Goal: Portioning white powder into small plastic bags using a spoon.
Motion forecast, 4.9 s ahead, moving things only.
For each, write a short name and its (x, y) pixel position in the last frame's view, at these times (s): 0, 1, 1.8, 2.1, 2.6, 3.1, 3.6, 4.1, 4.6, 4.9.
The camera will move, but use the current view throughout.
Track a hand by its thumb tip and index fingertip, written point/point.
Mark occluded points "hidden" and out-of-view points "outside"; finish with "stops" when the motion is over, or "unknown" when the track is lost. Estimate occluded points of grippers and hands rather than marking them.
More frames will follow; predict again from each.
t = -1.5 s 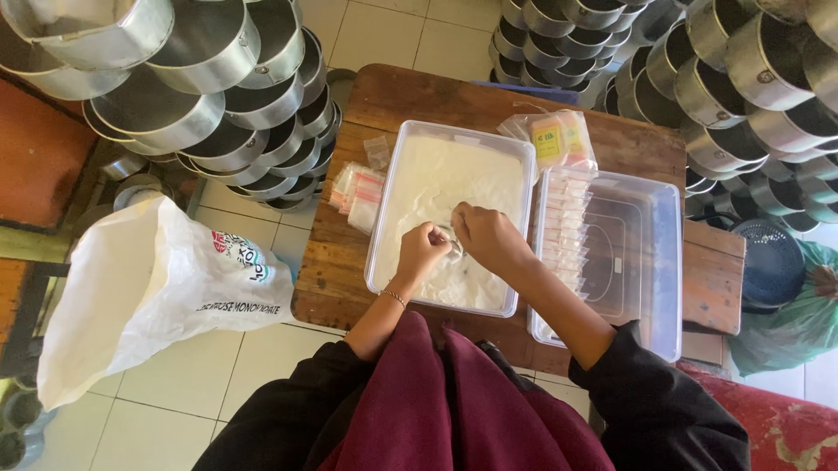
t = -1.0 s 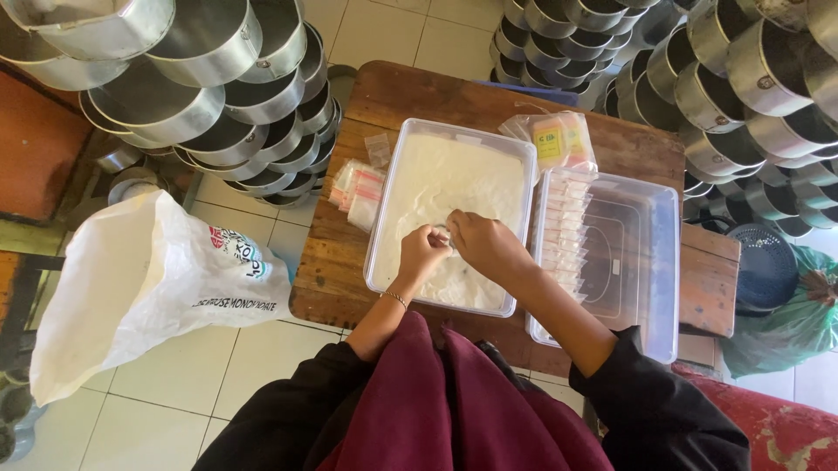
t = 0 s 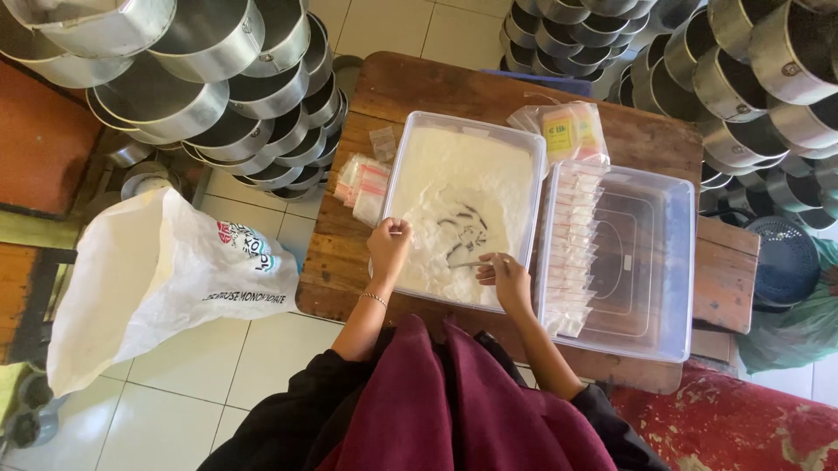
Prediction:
metal spoon: (474, 264) (509, 296) (508, 293) (511, 263) (498, 246) (480, 232) (453, 224) (484, 229) (485, 274) (484, 296)
small clear plastic bag: (397, 232) (428, 239) (441, 247) (443, 250) (443, 250) (447, 243) (445, 238) (441, 238) (444, 237) (451, 248)
left hand: (410, 227)/(406, 229) (438, 240)/(435, 237) (440, 249)/(438, 245) (444, 252)/(442, 248) (447, 253)/(443, 251) (450, 242)/(445, 241) (452, 243)/(448, 237) (447, 238)/(443, 237) (452, 231)/(445, 232) (460, 243)/(456, 248)
right hand: (498, 256)/(484, 258) (544, 300)/(528, 297) (555, 299)/(537, 297) (559, 264)/(542, 266) (533, 235)/(516, 239) (489, 219)/(487, 224) (465, 217)/(471, 223) (494, 222)/(492, 222) (467, 319)/(481, 311) (466, 279)/(480, 260)

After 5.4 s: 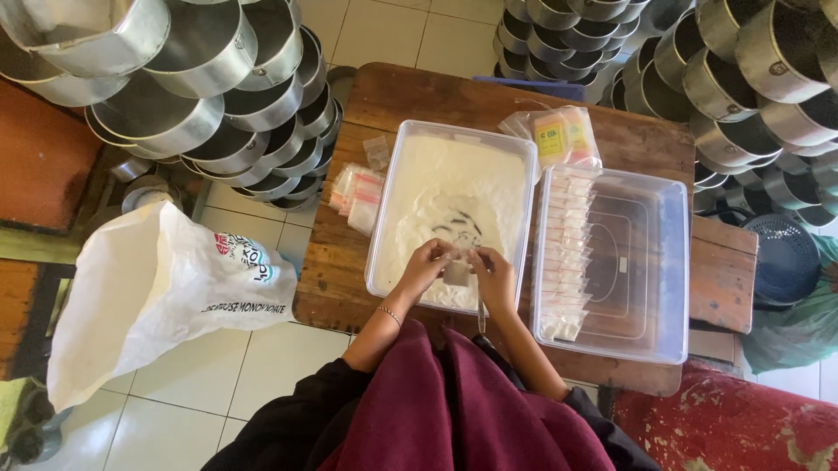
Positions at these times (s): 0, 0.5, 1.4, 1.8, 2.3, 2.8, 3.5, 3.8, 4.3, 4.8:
small clear plastic bag: (457, 268) (455, 269) (457, 267) (450, 263) (465, 265) (502, 270) (573, 316) (560, 318) (571, 315) (562, 310)
left hand: (455, 254)/(455, 249) (455, 256)/(453, 252) (455, 252)/(456, 254) (446, 244)/(444, 246) (460, 248)/(453, 250) (494, 254)/(489, 253) (564, 310)/(560, 309) (552, 306)/(548, 307) (569, 307)/(567, 301) (553, 304)/(557, 304)
right hand: (470, 254)/(472, 252) (461, 254)/(463, 253) (469, 250)/(463, 255) (455, 268)/(462, 256) (460, 278)/(470, 261) (494, 275)/(506, 266) (577, 327)/(581, 325) (563, 331)/(571, 327) (564, 332)/(570, 316) (563, 318)/(568, 306)

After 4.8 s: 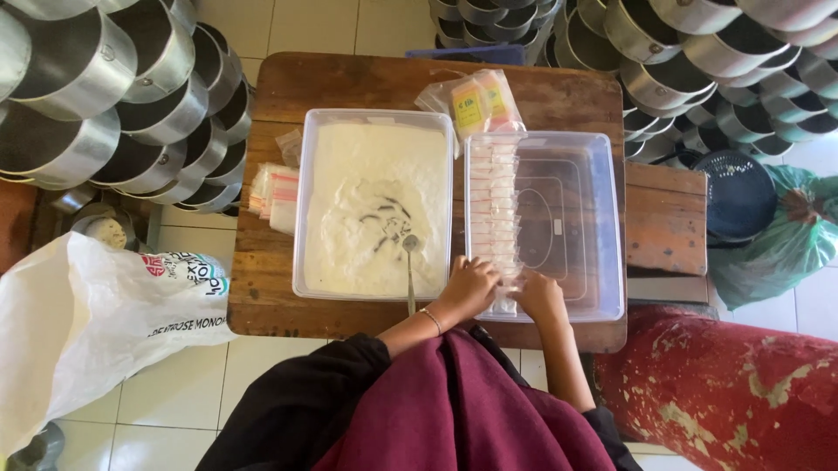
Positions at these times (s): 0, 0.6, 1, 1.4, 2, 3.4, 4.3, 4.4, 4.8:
small clear plastic bag: (505, 289) (476, 295) stops
small clear plastic bag: hidden hidden hidden hidden (287, 230) (332, 227) (372, 247) stops
left hand: (492, 284)/(497, 284) (350, 223)/(356, 219) (275, 240)/(280, 235) (283, 245)/(276, 229) (285, 252)/(280, 240) (328, 219)/(326, 219) (371, 251)/(364, 235) (376, 247)/(373, 239) (369, 254)/(369, 243)
right hand: (512, 296)/(517, 283) (406, 246)/(404, 240) (309, 227)/(309, 223) (296, 220)/(292, 206) (293, 221)/(291, 216) (325, 227)/(339, 226) (377, 246)/(379, 247) stops

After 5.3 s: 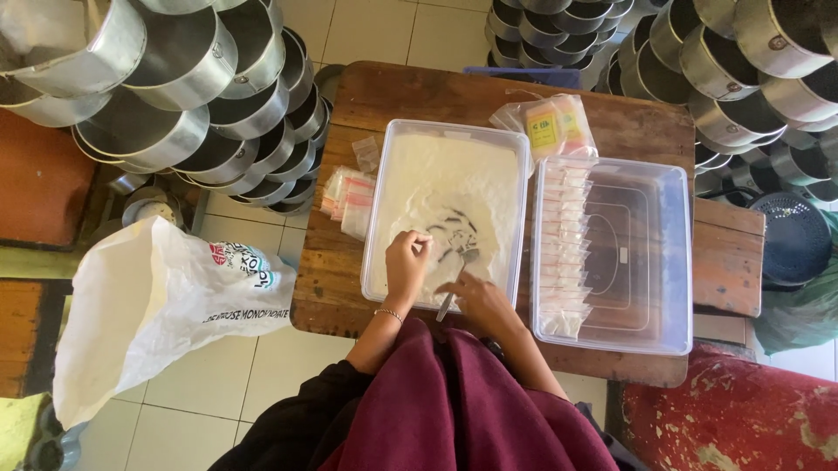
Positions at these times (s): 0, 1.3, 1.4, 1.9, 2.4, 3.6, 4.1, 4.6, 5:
metal spoon: (456, 285) (456, 258) (446, 262) (459, 267) (485, 293) (483, 278) (471, 261) (462, 256) (439, 253)
small clear plastic bag: (423, 245) (388, 237) (382, 236) (384, 243) (403, 248) (417, 263) (426, 264) (435, 262) (433, 258)
left hand: (431, 242)/(431, 241) (396, 234)/(395, 233) (389, 232)/(388, 230) (392, 240)/(390, 238) (409, 246)/(407, 245) (424, 263)/(423, 260) (429, 263)/(428, 261) (441, 259)/(440, 258) (446, 256)/(441, 258)
right hand: (460, 298)/(443, 289) (482, 244)/(466, 252) (474, 249)/(459, 259) (501, 252)/(481, 267) (526, 280)/(503, 297) (542, 267)/(518, 286) (517, 241)/(500, 265) (469, 239)/(471, 258) (442, 251)/(454, 256)

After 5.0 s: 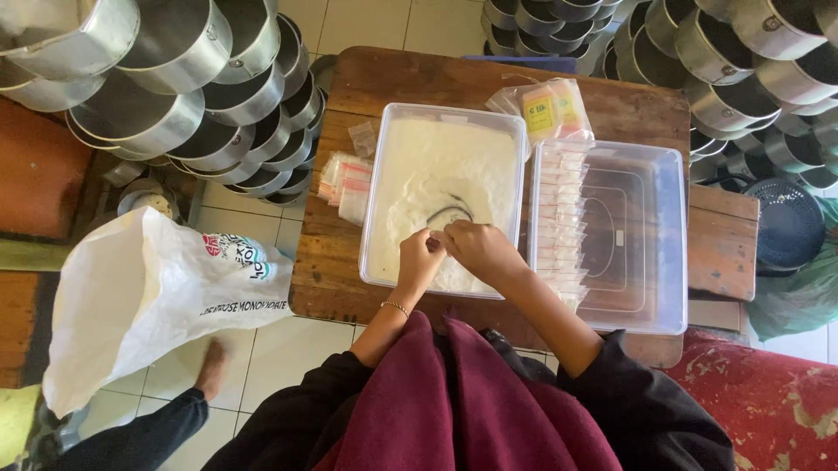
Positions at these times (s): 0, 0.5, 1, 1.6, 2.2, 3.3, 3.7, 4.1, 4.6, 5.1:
metal spoon: (441, 238) (480, 238) (482, 282) (497, 289) (499, 290) (480, 244) (477, 241) (457, 239) (431, 237) (466, 240)
small clear plastic bag: (435, 246) (417, 238) (408, 236) (412, 241) (414, 241) (429, 243) (431, 245) (434, 245) (430, 246) (423, 253)
left hand: (447, 243)/(442, 245) (425, 235)/(422, 232) (419, 233)/(416, 230) (423, 238)/(421, 235) (424, 240)/(422, 237) (434, 246)/(434, 242) (439, 248)/(438, 241) (442, 246)/(440, 242) (438, 248)/(435, 245) (419, 241)/(422, 234)
right hand: (444, 237)/(456, 242) (518, 221)/(495, 243) (515, 274)/(494, 285) (536, 284)/(512, 295) (544, 283)/(518, 294) (525, 222)/(505, 246) (507, 217)/(494, 241) (462, 222)/(468, 240) (430, 235)/(444, 240) (465, 240)/(472, 246)

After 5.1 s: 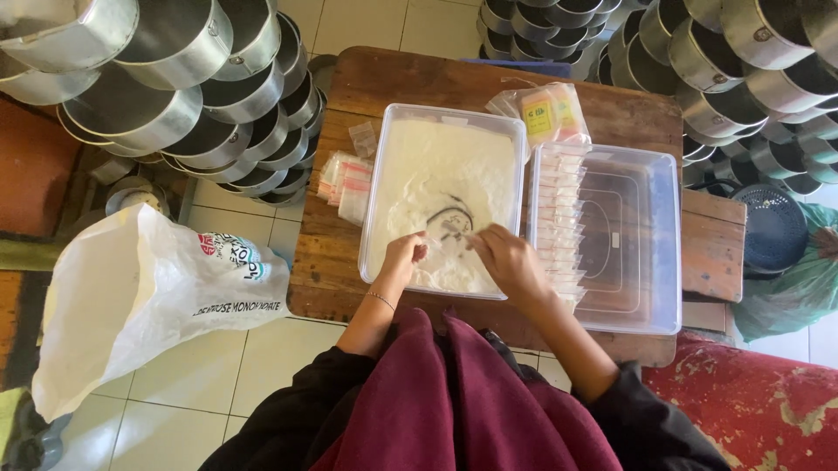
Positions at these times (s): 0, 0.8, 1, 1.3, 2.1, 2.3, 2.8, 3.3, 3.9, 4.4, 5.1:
metal spoon: (469, 239) (476, 282) stops
small clear plastic bag: (423, 253) (450, 250) (448, 248) (450, 250) (461, 248) (465, 244) (459, 245) (461, 245) (487, 255) (565, 295) (555, 305)
left hand: (420, 241)/(423, 234) (441, 239)/(441, 236) (448, 250)/(442, 233) (447, 239)/(451, 233) (458, 232)/(463, 234) (468, 248)/(465, 240) (453, 230)/(463, 229) (462, 232)/(464, 228) (484, 245)/(481, 243) (555, 290)/(552, 287) (549, 297)/(545, 296)
right hand: (468, 240)/(474, 245) (456, 250)/(459, 243) (459, 248)/(462, 243) (460, 240)/(463, 237) (470, 232)/(472, 231) (476, 231)/(479, 228) (471, 233)/(473, 232) (474, 233)/(469, 231) (492, 247)/(497, 246) (579, 300)/(587, 296) (558, 321)/(565, 308)

